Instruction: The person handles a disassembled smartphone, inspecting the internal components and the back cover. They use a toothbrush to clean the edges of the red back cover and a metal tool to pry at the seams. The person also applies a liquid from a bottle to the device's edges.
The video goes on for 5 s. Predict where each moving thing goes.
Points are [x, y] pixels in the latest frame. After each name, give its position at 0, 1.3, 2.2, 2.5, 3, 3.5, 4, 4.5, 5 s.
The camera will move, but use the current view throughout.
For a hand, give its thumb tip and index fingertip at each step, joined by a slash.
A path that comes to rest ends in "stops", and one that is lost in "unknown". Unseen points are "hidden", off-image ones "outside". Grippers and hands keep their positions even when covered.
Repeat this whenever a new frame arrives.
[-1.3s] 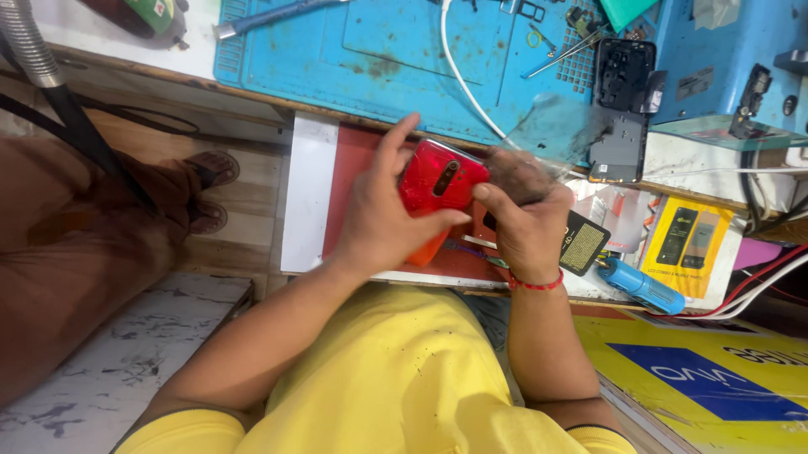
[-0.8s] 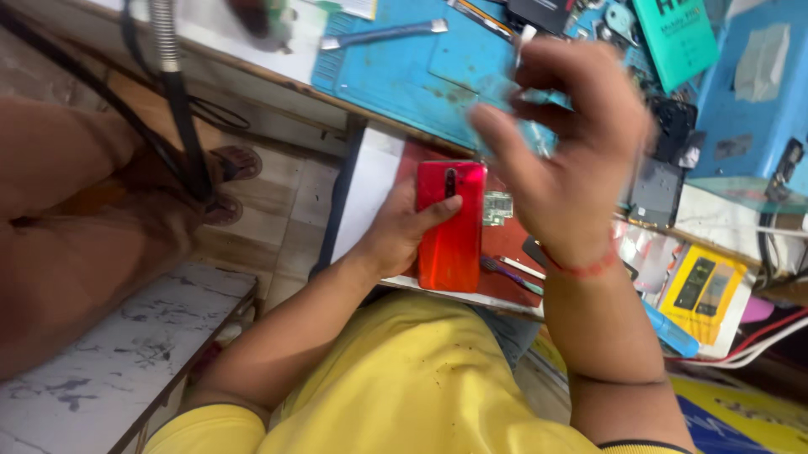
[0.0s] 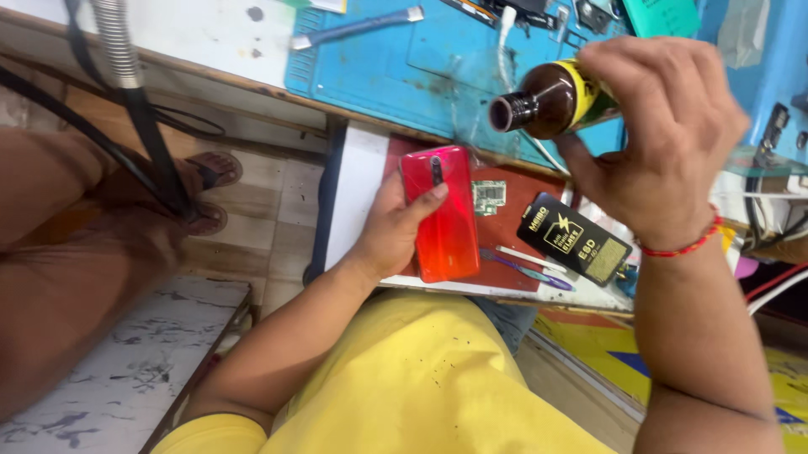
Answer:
red smartphone: [441, 213] [442, 215] [441, 235] [416, 274] [403, 304] [413, 303] [417, 298] [399, 305] [395, 322]
brown bottle with yellow-green label: [564, 98] [593, 118] [544, 229] [543, 220] stops
clear plastic sheet: [482, 103] [483, 106] [481, 128] [461, 179] [469, 234] [482, 242] [476, 238] [465, 252] [472, 271]
left hand: [442, 189]/[449, 165] [442, 188]/[444, 166] [440, 210]/[441, 181] [415, 252]/[419, 219] [412, 276]/[396, 233] [426, 280]/[405, 238] [431, 281]/[413, 237] [420, 304]/[440, 278] [422, 319]/[436, 298]
right hand: [572, 119]/[579, 67] [593, 147]/[617, 109] [524, 258]/[599, 225] [494, 311]/[522, 253] [449, 253]/[445, 247] [457, 248]/[449, 243] [448, 246]/[444, 234] [460, 269]/[459, 262] [453, 291]/[451, 285]

